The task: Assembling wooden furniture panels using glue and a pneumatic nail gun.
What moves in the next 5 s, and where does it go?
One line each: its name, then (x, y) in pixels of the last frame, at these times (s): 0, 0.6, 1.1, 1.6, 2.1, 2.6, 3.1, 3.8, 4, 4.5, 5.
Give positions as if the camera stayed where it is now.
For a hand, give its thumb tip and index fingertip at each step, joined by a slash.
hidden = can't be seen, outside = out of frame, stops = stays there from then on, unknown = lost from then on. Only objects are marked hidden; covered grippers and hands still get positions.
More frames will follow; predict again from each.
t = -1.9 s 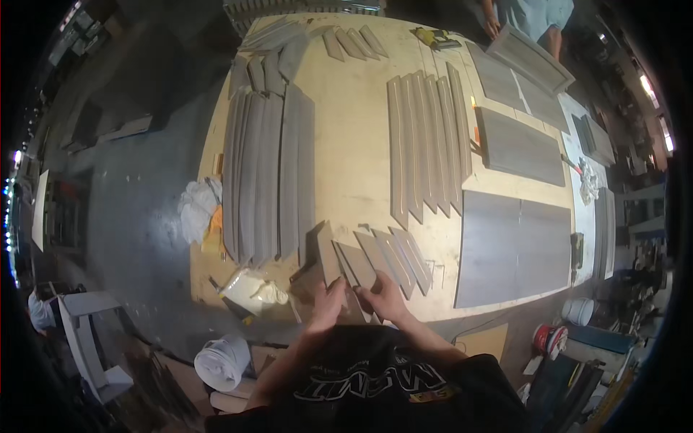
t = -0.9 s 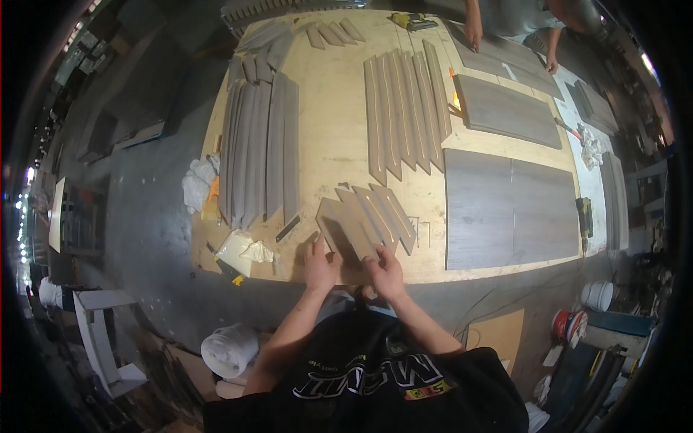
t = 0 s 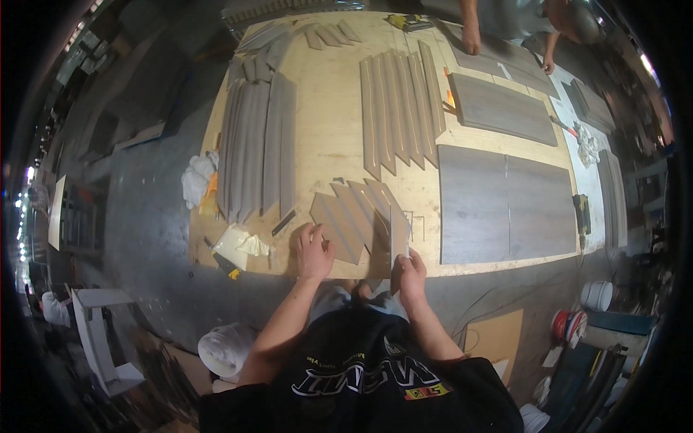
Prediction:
short mitered wood strip: (398, 245) (341, 248) (315, 246) (325, 249) (319, 245) stops
small plastic glue bag: (254, 247) (254, 247) (254, 247) (254, 247) (254, 247) (254, 246) (301, 255) (389, 231) (386, 217) (368, 195) (368, 198)
left hand: (330, 244)/(322, 226) (341, 264)/(340, 256) (317, 250)/(306, 237) (335, 247)/(331, 228) (322, 256)/(317, 242) (285, 284)/(283, 277) (306, 268)/(303, 251) (305, 250)/(302, 230) stops
right hand: (400, 257)/(400, 249) (360, 267)/(357, 256) (368, 275)/(369, 261) (363, 275)/(363, 267) (372, 274)/(372, 264) (263, 252)/(259, 234) (299, 267)/(301, 254) (383, 225)/(381, 219) (376, 207)/(376, 210) (358, 187)/(365, 189) (360, 190)/(370, 189)

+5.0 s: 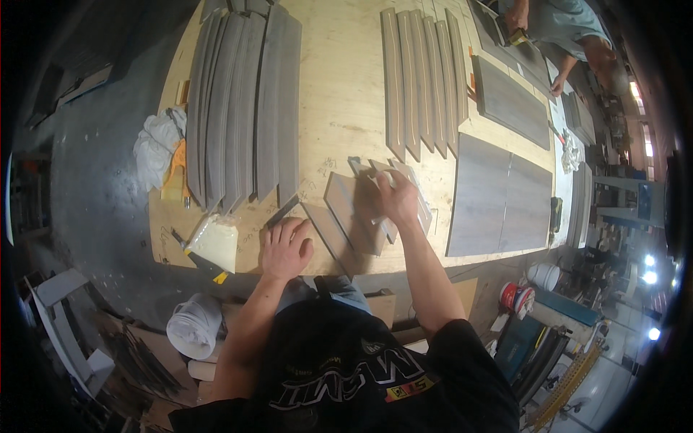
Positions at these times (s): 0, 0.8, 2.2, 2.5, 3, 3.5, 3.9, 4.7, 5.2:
small plastic glue bag: (383, 182) (404, 224) (386, 222) (393, 238) (358, 204) (353, 201) (378, 241) (332, 216) (348, 244)
right hand: (379, 174)/(385, 172) (401, 218)/(405, 219) (383, 216)/(386, 215) (388, 231)/(392, 228) (355, 195)/(359, 192) (350, 192)/(357, 190) (372, 233)/(378, 231) (330, 206)/(337, 204) (349, 235)/(354, 231)

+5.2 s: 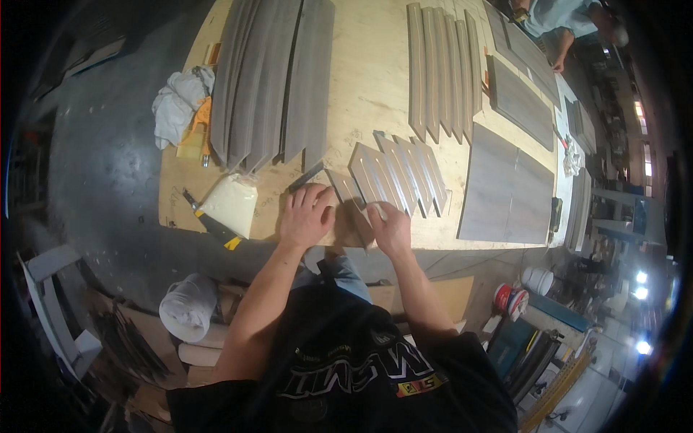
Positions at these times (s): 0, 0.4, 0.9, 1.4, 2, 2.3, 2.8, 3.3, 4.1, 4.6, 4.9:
small plastic glue bag: (374, 211) (382, 237) (399, 237) (290, 233) (253, 208) stops
gray wood-grain panel: (523, 101) (523, 101) (523, 101) (523, 101) (523, 101) (523, 101) (523, 101) (519, 107) (532, 184) (499, 190) (495, 187)
left hand: (329, 210)/(331, 190) (328, 209)/(331, 189) (330, 220)/(326, 203) (290, 235)/(284, 224) (349, 260)/(348, 250) (409, 248)/(408, 237) (490, 244)/(491, 236) (507, 123)/(508, 101) (525, 196)/(531, 187) (470, 221)/(463, 208) (468, 222)/(460, 210)
right hand: (370, 207)/(374, 205) (377, 232)/(381, 229) (407, 220)/(393, 214) (335, 259)/(333, 230) (386, 298)/(384, 294) (400, 310)/(397, 307) (424, 307)/(420, 303) (450, 323)/(445, 322) (574, 240)/(572, 236) (529, 218)/(535, 210) (528, 206)/(531, 197)

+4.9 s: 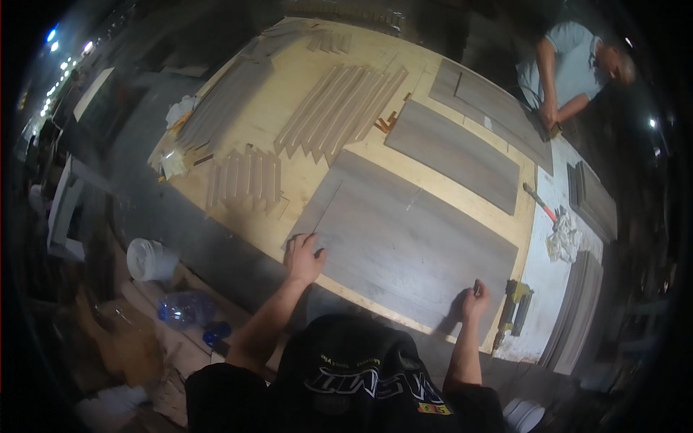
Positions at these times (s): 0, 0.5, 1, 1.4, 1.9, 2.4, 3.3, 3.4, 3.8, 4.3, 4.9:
long mitered wood strip: (302, 107) (302, 106) (309, 103) (320, 137) (400, 200) (420, 251) (425, 255) (414, 248) (412, 247) (409, 251) (433, 230)
left hand: (323, 252)/(315, 235) (291, 168)/(284, 151) (287, 141)/(285, 144) (310, 227)/(318, 216) (305, 287)/(312, 265) (408, 259)/(427, 250) (255, 256)/(255, 257) (241, 262)/(258, 261) (292, 247)/(282, 228) (387, 237)/(405, 229) (376, 233)/(395, 216)
right hand: (471, 290)/(478, 279) (456, 290)/(470, 284) (420, 277)/(435, 269) (346, 211)/(358, 200) (385, 212)/(388, 193) (447, 256)/(432, 257) (475, 275)/(462, 266) (474, 259)/(459, 249) (471, 248)/(454, 243) (456, 265)/(429, 275) (479, 268)/(483, 266)

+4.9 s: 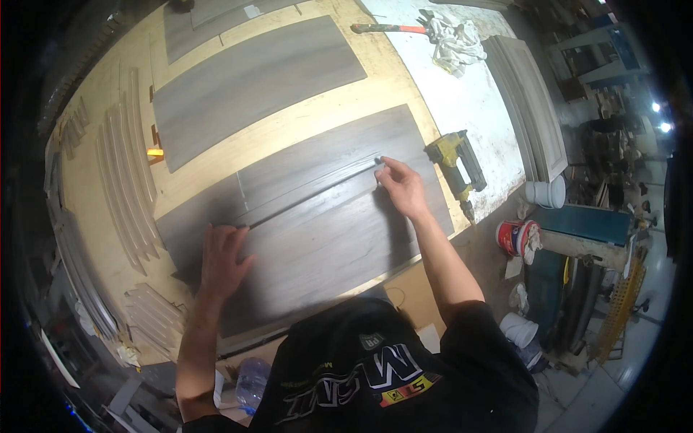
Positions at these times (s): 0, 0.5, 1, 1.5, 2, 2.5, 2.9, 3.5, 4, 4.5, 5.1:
short mitered wood strip: (158, 303) (158, 303) (158, 303) (158, 303) (158, 303) (158, 303) (158, 303) (162, 290) (211, 305) (398, 209) (389, 182)
left hand: (250, 260)/(245, 230) (255, 246)/(249, 217) (254, 240)/(248, 215) (329, 187)/(330, 168) (286, 233)/(277, 205) (262, 229)/(255, 208) (270, 241)/(257, 225) (193, 312)/(191, 312) (244, 339)/(245, 336) (317, 254)/(315, 240) (351, 189)/(353, 162)
right hand: (378, 174)/(383, 162) (376, 166)/(381, 154) (379, 168)/(383, 157) (379, 171)/(382, 160) (378, 171)/(383, 160) (373, 166)/(378, 157) (407, 155)/(407, 147) (310, 254)/(310, 238) (211, 309)/(209, 288) (389, 232)/(403, 206) (381, 201)/(397, 173)

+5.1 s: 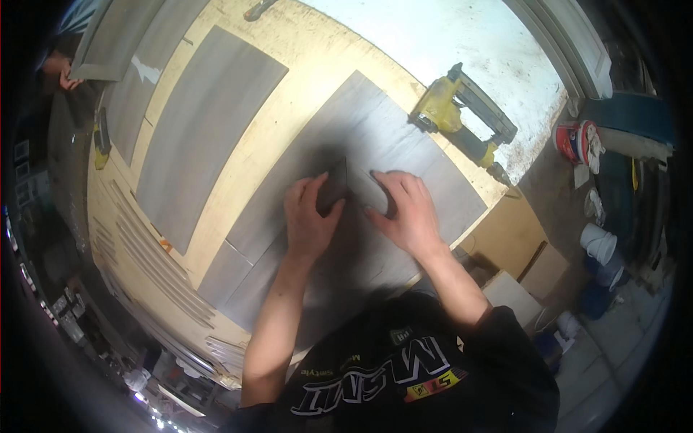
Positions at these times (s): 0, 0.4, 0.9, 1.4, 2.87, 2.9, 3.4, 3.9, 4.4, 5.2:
short mitered wood strip: (370, 191) (364, 185) (367, 187) (389, 205) stops
long mitered wood strip: hidden hidden hidden hidden (189, 311) (193, 315) (227, 363) (330, 317) (346, 304) (349, 301)
left hand: (338, 204)/(325, 176) (342, 208)/(329, 179) (345, 205)/(331, 176) (323, 218)/(306, 202) (253, 330)/(251, 316) (264, 336)/(260, 322) (291, 367)/(278, 365) (305, 329)/(289, 317) (326, 317)/(309, 303) (326, 315)/(313, 303)
right hand: (374, 211)/(379, 173) (358, 198)/(358, 166) (360, 197)/(360, 165) (391, 192)/(388, 173) (295, 356)/(293, 335) (286, 356)/(284, 334) (296, 360)/(280, 338) (372, 301)/(355, 290) (386, 280)/(369, 272) (386, 276)/(371, 270)

